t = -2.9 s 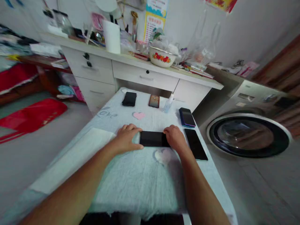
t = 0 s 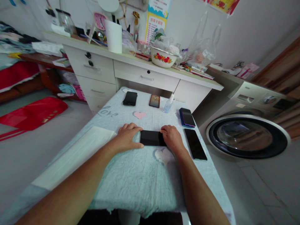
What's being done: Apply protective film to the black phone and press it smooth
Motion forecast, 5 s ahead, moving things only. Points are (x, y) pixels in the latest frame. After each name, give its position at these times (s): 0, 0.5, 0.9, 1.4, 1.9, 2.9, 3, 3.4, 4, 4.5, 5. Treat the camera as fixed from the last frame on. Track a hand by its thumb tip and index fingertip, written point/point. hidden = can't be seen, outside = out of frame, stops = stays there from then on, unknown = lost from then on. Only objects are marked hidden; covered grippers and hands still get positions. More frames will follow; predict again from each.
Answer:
right hand: (163, 131)/(161, 132) (168, 130)/(165, 131) (164, 131)/(161, 132) (167, 131)/(164, 132) (164, 131)/(160, 132) (165, 131)/(161, 132) (164, 131)/(161, 132) (159, 131)/(155, 132) (165, 131)/(161, 133) (171, 134)/(165, 132) (174, 134)/(168, 134)

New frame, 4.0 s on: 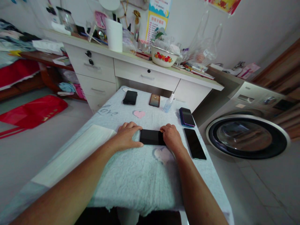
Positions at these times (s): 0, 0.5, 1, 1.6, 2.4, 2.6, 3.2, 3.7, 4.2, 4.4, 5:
right hand: (165, 131)/(161, 132) (170, 133)/(164, 132) (173, 133)/(168, 133) (174, 133)/(169, 134) (174, 135)/(169, 135) (173, 136)/(169, 136) (175, 136)/(170, 136) (176, 136)/(171, 137) (174, 135)/(170, 135) (175, 137)/(171, 137) (173, 133)/(170, 133)

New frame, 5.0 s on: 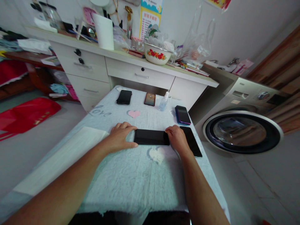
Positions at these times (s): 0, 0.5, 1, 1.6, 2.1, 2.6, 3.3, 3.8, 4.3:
right hand: (169, 131)/(165, 132) (163, 132)/(160, 133) (167, 130)/(164, 131) (163, 129)/(161, 132) (161, 129)/(158, 132) (158, 129)/(156, 132) (159, 131)/(156, 132) (152, 132)/(149, 134) (147, 135)/(143, 136)

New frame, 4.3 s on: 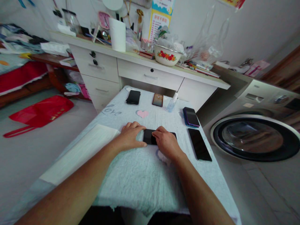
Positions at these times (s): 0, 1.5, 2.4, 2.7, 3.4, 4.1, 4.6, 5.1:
right hand: (156, 136)/(152, 136) (159, 134)/(157, 136) (163, 132)/(161, 134) (161, 132)/(158, 134) (158, 133)/(155, 135) (159, 130)/(157, 133) (154, 134)/(151, 137) (157, 131)/(155, 133)

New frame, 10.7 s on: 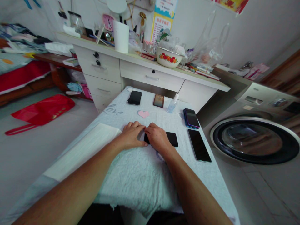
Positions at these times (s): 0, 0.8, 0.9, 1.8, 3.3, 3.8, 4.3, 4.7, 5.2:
right hand: (147, 132)/(145, 134) (149, 131)/(147, 133) (150, 130)/(147, 132) (149, 129)/(148, 131) (147, 133)/(144, 135) (147, 130)/(144, 131) (152, 130)/(151, 133) (149, 130)/(147, 131) (147, 134)/(143, 135)

